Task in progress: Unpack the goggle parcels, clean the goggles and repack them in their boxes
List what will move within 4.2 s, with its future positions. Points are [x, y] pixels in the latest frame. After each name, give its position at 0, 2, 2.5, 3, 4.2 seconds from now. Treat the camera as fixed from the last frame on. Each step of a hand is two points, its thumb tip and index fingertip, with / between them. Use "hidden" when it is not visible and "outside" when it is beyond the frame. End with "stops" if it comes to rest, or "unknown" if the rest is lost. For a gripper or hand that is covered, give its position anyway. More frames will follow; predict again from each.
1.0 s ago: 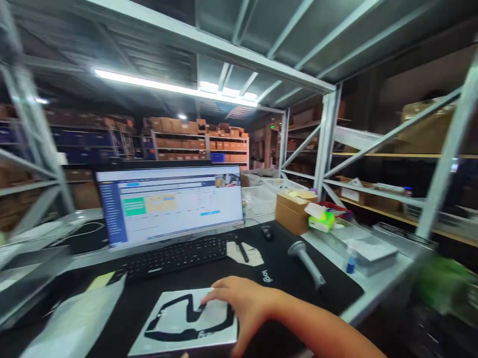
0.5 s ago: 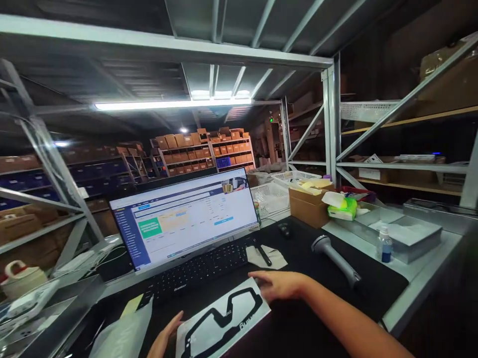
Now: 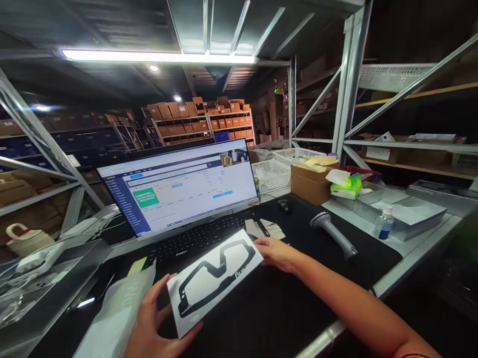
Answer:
silver box sleeve with goggle print: [215, 279] hidden hidden outside [141, 285]
silver inner box tray: hidden [246, 257] [244, 260] [241, 263] [237, 264]
right hand: [247, 245]/[254, 253] [259, 241]/[265, 246] unknown

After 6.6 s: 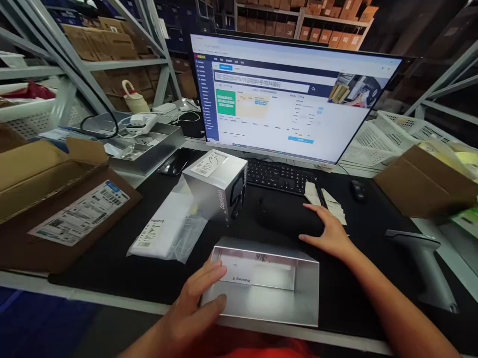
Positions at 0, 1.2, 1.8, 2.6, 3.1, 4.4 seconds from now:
silver inner box tray: [265, 286] [294, 237] [294, 237] [294, 237] [275, 231] [276, 193]
black zippered goggle case: [284, 219] [342, 194] [347, 193] [345, 192] [339, 195] [344, 215]
white paper leaflet: [255, 272] [288, 239] [282, 239] [305, 235] [283, 200] [283, 200]
left hand: [212, 295]/[225, 299] [276, 259]/[275, 267] [255, 248]/[262, 255] [299, 269]/[305, 246] [288, 289]/[310, 248] [282, 214]/[290, 209]
right hand: [300, 233]/[302, 205] [375, 201]/[363, 204] [380, 201]/[369, 201] [379, 202]/[367, 203] [373, 203]/[362, 206] [397, 219]/[374, 220]

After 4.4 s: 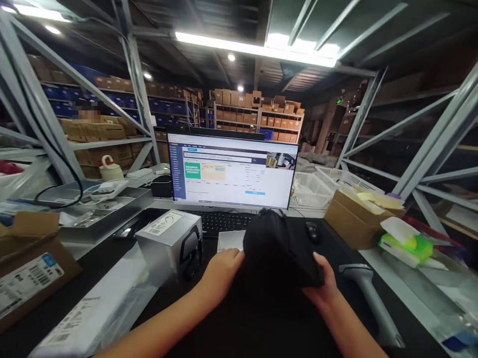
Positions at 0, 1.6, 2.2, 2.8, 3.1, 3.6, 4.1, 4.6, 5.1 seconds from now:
black zippered goggle case: [278, 254] [253, 265] [235, 347] [231, 324] [231, 324] [234, 308] [230, 314] [243, 302] [241, 323]
goggles with black frame: hidden hidden [239, 314] [231, 306] [231, 292] [263, 256] [268, 252] [280, 270] [273, 252]
white translucent pouch: hidden hidden [236, 297] [224, 298] [224, 286] [257, 247] [259, 242] [272, 257] [270, 238]
left hand: [237, 265]/[246, 258] [222, 231]/[247, 232] outside/[234, 312] [229, 345]/outside [216, 338]/[227, 313] [219, 331]/[227, 328] outside/[239, 323] [238, 312]/[227, 308] outside
right hand: [310, 249]/[299, 254] [282, 320]/[272, 326] [244, 342]/[246, 288] [247, 315]/[247, 302] [246, 298]/[239, 291] [263, 244]/[264, 246] [277, 241]/[275, 243] [286, 264]/[291, 270] [285, 250]/[275, 241]

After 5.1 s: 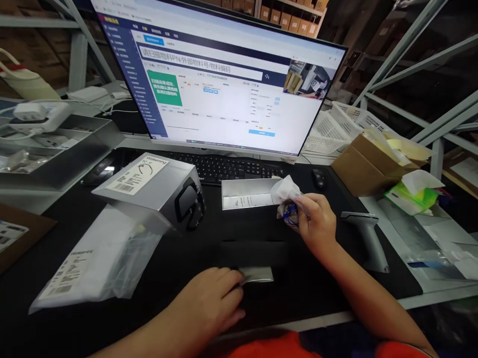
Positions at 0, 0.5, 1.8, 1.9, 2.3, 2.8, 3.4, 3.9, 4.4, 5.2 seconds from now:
black zippered goggle case: [252, 266] [249, 255] [242, 249] stops
goggles with black frame: [289, 209] [265, 207] [260, 195] [251, 195] [264, 201] [264, 202] [299, 177] [287, 174] [288, 173] [290, 171]
white translucent pouch: [286, 194] [260, 188] [259, 184] [252, 190] [262, 197] [256, 201] [295, 179] [284, 174] [260, 222] [250, 210]
left hand: [243, 308]/[238, 304] [236, 258]/[235, 240] [266, 199]/[243, 158] [260, 197]/[242, 164] [236, 197]/[252, 178] [239, 207]/[258, 187] [244, 188]/[234, 160] [220, 165]/[220, 176] [232, 220]/[233, 230] [244, 229]/[233, 217]
right hand: [304, 208]/[294, 199] [285, 198]/[274, 190] [263, 172]/[255, 179] [258, 183]/[253, 188] [307, 198]/[299, 189] [284, 200]/[272, 195] [315, 173]/[320, 165] [307, 172]/[315, 160] unknown

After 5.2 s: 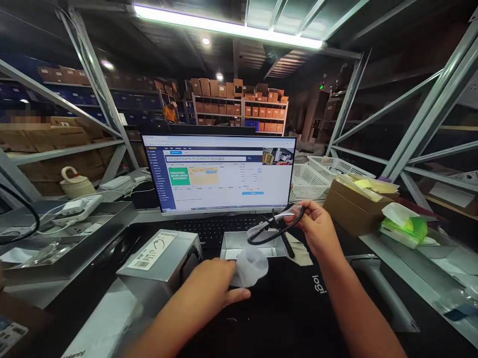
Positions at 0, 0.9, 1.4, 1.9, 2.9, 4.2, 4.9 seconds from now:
goggles with black frame: [275, 225] [240, 234] [184, 227] [184, 229] [216, 229] [240, 238] [260, 249]
white translucent pouch: [250, 267] [240, 278] [240, 278] [240, 278] [254, 274] [263, 278] [263, 278]
left hand: [246, 290]/[235, 278] [240, 243]/[235, 240] [175, 225]/[186, 231] [176, 232]/[188, 236] [211, 238]/[212, 243] [238, 236]/[233, 242] [262, 264]/[254, 256]
right hand: [292, 208]/[297, 208] [257, 237]/[260, 241] [256, 235]/[258, 236] [212, 277]/[212, 267] [263, 296]/[258, 272] [256, 253]/[258, 258] [270, 244]/[270, 237]

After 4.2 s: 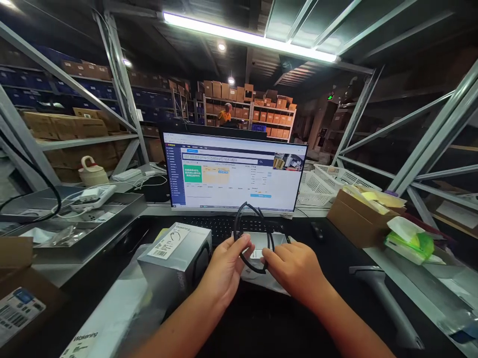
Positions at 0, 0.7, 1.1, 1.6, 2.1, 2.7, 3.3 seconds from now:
goggles with black frame: [252, 237] [271, 249] [274, 244] [272, 246] [268, 243] [256, 233] [274, 238]
white cleaning cloth: [300, 251] [300, 251] [300, 251] [300, 253] [315, 229] [271, 241] [285, 253]
left hand: [252, 234]/[246, 240] [274, 263]/[265, 255] [260, 255]/[263, 252] [262, 256]/[261, 245] [265, 254]/[257, 248] [253, 245]/[247, 240] [268, 264]/[270, 255]
right hand: [267, 253]/[268, 258] [280, 246]/[280, 239] [314, 227]/[314, 219] [299, 244]/[301, 244] [318, 215]/[321, 224] [287, 238]/[276, 242] [284, 245]/[295, 241]

